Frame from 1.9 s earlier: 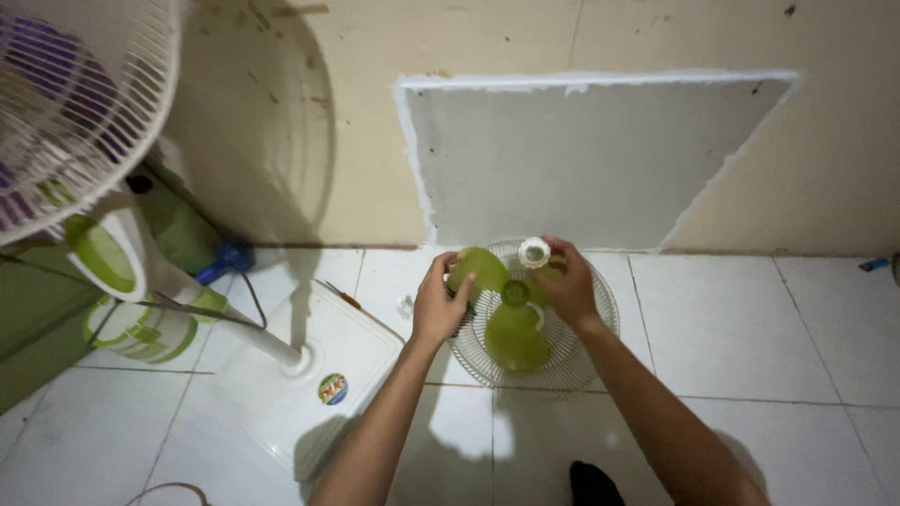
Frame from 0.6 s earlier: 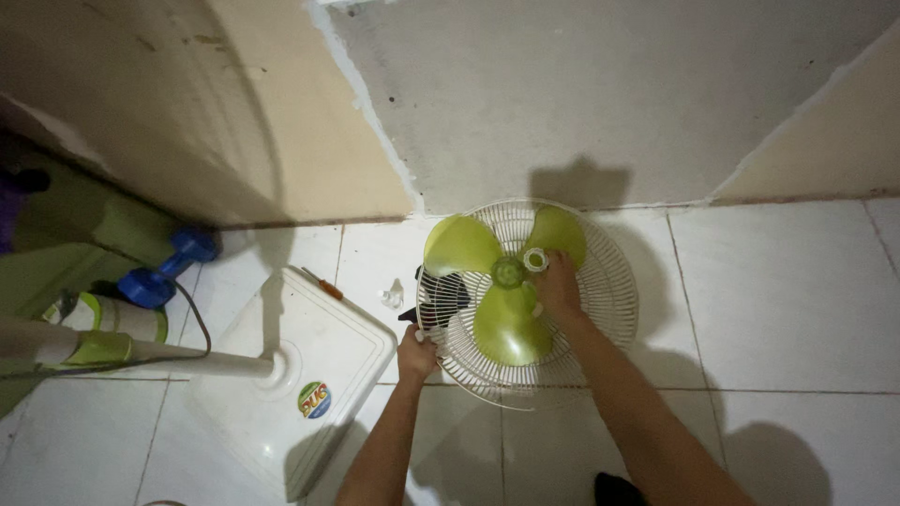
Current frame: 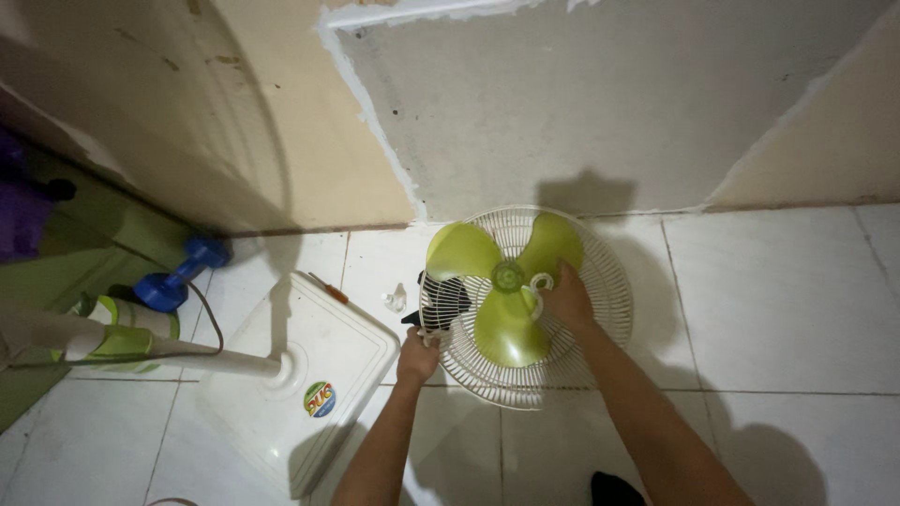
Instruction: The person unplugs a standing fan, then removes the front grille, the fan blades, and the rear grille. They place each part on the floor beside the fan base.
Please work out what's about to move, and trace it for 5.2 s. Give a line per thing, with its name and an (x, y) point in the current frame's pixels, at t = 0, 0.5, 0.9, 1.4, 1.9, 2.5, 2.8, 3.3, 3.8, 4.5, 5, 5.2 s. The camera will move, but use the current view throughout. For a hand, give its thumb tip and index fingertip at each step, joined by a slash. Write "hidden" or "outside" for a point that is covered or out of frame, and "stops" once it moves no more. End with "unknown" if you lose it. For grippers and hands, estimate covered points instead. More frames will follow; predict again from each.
white rear fan grille: outside outside outside outside outside outside outside outside hidden outside outside (22, 94)
left hand: (438, 336)/(420, 328) (425, 310)/(418, 303) (364, 286)/(343, 264) (164, 298)/(111, 260) outside outside outside outside outside outside outside (7, 336)/outside
right hand: (539, 289)/(560, 259) (546, 278)/(562, 249) (515, 248)/(534, 206) (365, 205)/(375, 139) outside outside outside outside outside outside outside (404, 33)/outside

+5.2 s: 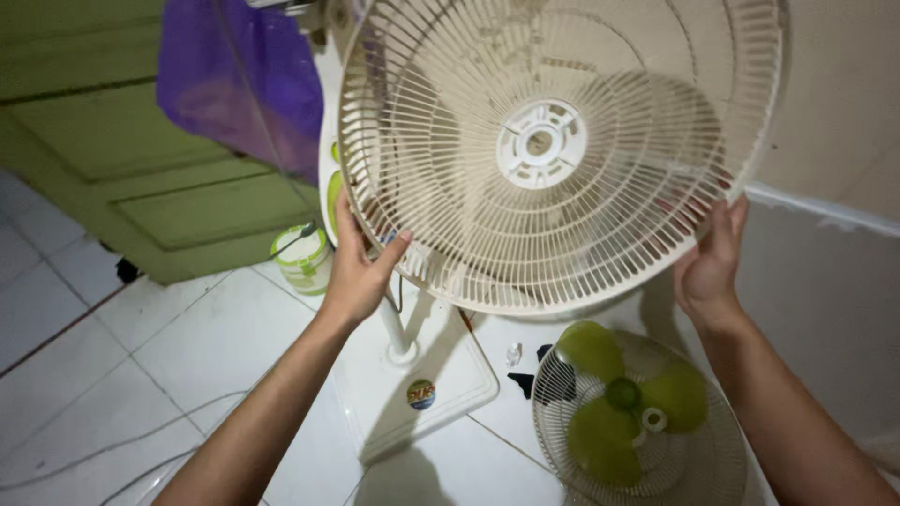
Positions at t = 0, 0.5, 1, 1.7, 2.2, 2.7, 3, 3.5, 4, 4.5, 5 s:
white rear fan grille: (543, 143) (551, 214) (625, 301) (602, 354) (608, 377) (604, 387) (601, 392) (604, 393) (605, 393) (629, 401) (631, 404)
left hand: (406, 235)/(357, 180) (423, 295)/(377, 248) (488, 357)/(442, 313) (506, 378)/(469, 354) (520, 397)/(485, 371) (523, 402)/(494, 378) (523, 413)/(494, 388) (525, 416)/(499, 391) (531, 414)/(501, 392) (550, 419)/(521, 392) (514, 404)/(516, 407)
right hand: (721, 197)/(717, 170) (732, 244)/(717, 221) (786, 338)/(781, 311) (724, 374)/(713, 364) (714, 397)/(716, 390) (708, 400)/(707, 401) (702, 404)/(701, 404) (701, 407)/(703, 408) (708, 416)/(723, 421) (727, 427)/(738, 451) (733, 425)/(748, 426)

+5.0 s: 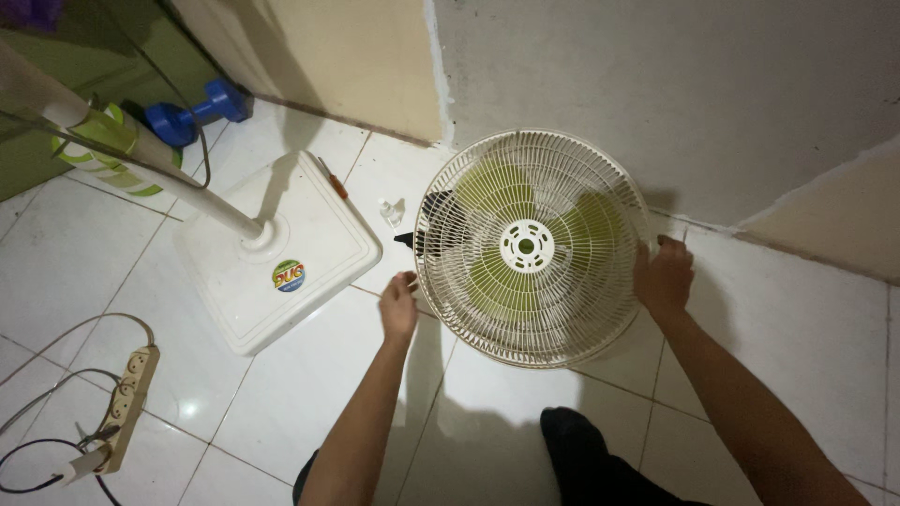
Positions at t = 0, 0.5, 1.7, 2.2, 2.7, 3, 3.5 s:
white rear fan grille: (527, 246) (524, 246) (539, 253) (479, 253) (438, 257) (379, 246) (353, 300)
left hand: (407, 274)/(415, 276) (415, 283)/(410, 279) (446, 278)/(432, 263) (351, 283)/(360, 277) (290, 281)/(321, 275) (198, 254)/(245, 256) (219, 353)/(245, 345)
right hand: (640, 245)/(658, 243) (648, 233)/(665, 231) (669, 249)/(669, 244) (612, 248)/(615, 240) (576, 249)/(577, 239) (529, 254)/(527, 243) (473, 280)/(479, 258)

